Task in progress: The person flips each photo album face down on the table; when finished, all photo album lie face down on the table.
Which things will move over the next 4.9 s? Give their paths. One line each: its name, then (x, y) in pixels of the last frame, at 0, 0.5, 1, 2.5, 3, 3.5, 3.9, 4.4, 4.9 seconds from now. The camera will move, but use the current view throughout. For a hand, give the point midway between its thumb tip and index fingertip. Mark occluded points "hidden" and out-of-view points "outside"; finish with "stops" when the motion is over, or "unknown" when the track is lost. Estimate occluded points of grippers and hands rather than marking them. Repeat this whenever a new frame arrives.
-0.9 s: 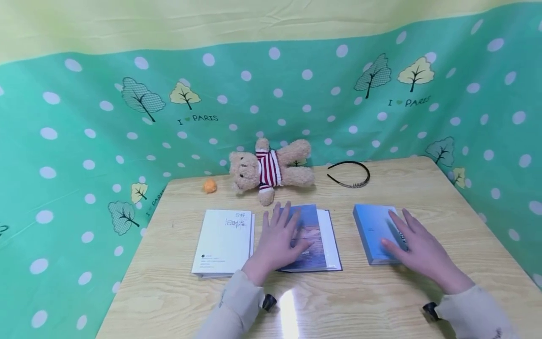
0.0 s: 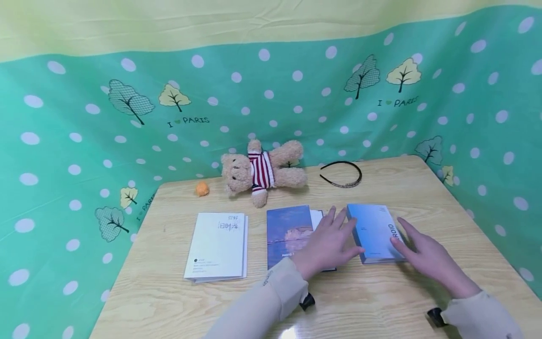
left hand: (360, 235) (375, 239) (376, 242) (376, 246) (377, 247) (383, 247) (387, 246) (389, 241) (391, 237)
right hand: (396, 230) (401, 233) (398, 231) (405, 227) (411, 226) (412, 223) (412, 222) (411, 216) (409, 216)

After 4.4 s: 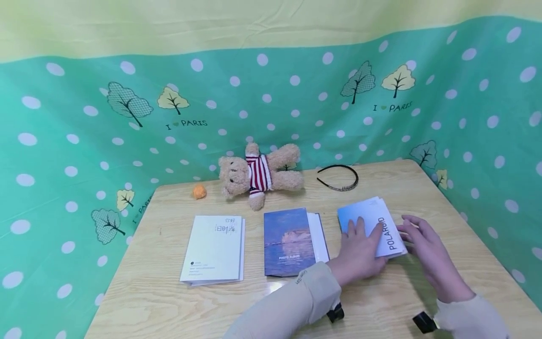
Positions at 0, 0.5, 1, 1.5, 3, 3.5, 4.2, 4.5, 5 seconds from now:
left hand: (385, 243) (386, 239) (389, 242) (385, 238) (373, 233) (367, 230) (365, 230) (364, 229) (361, 235)
right hand: (406, 218) (404, 218) (400, 221) (393, 225) (385, 240) (385, 242) (390, 241) stops

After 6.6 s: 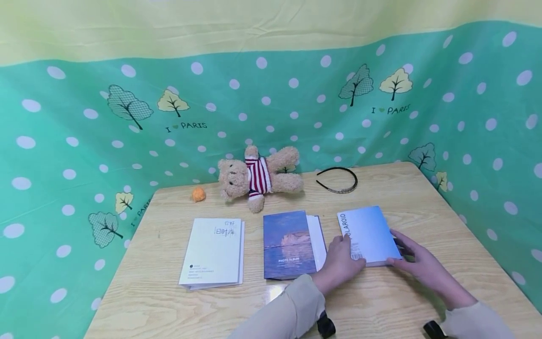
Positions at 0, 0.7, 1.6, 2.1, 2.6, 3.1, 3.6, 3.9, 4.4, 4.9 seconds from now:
left hand: (355, 248) (346, 244) (302, 239) (291, 242) (287, 249) (291, 254) (290, 257) (289, 256) stops
right hand: (389, 245) (390, 237) (359, 236) (343, 241) (333, 244) (326, 248) (325, 250) (325, 249) (328, 243) (325, 241)

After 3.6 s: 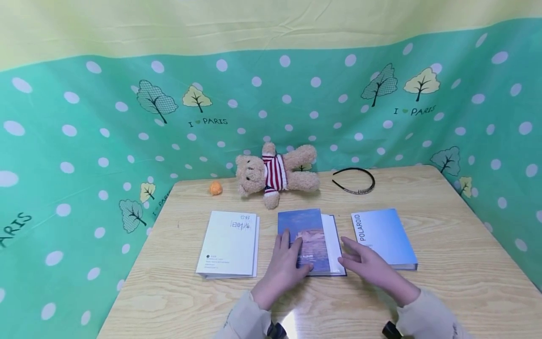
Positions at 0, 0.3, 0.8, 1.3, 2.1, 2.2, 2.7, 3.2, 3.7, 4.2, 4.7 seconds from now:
left hand: (304, 253) (303, 252) (303, 251) (301, 250) (300, 248) (300, 248) (312, 247) (321, 247) stops
right hand: (339, 249) (340, 248) (343, 242) (340, 240) (341, 242) (340, 241) (341, 239) (342, 236) (339, 237) stops

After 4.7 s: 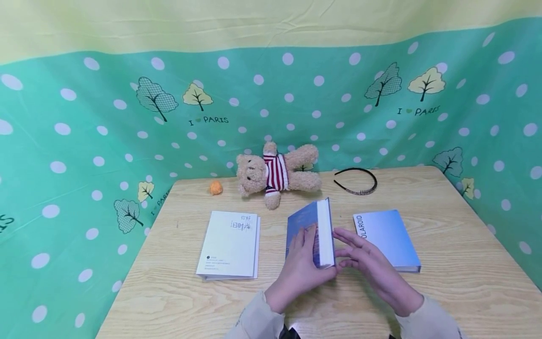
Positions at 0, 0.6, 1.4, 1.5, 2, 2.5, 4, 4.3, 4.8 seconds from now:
left hand: (324, 247) (324, 245) (321, 240) (320, 239) (316, 238) (311, 239) (290, 238) (280, 232) (280, 232)
right hand: (339, 240) (336, 244) (326, 253) (326, 255) (326, 258) (326, 258) (329, 256) stops

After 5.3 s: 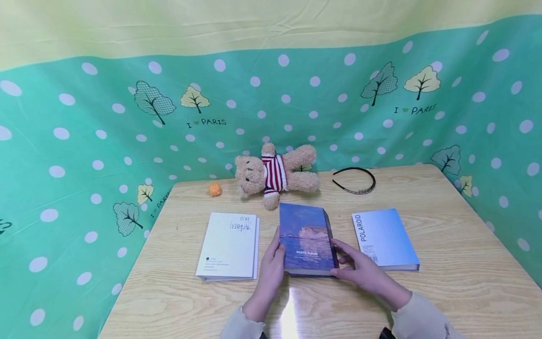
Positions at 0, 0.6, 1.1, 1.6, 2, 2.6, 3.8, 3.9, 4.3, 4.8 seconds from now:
left hand: (278, 236) (276, 237) (278, 240) (279, 246) (279, 248) (280, 251) (256, 244) (254, 243) (241, 242) (225, 242)
right hand: (330, 257) (329, 256) (329, 256) (330, 257) (329, 257) (329, 250) (316, 240) (315, 238) (309, 239) (301, 240)

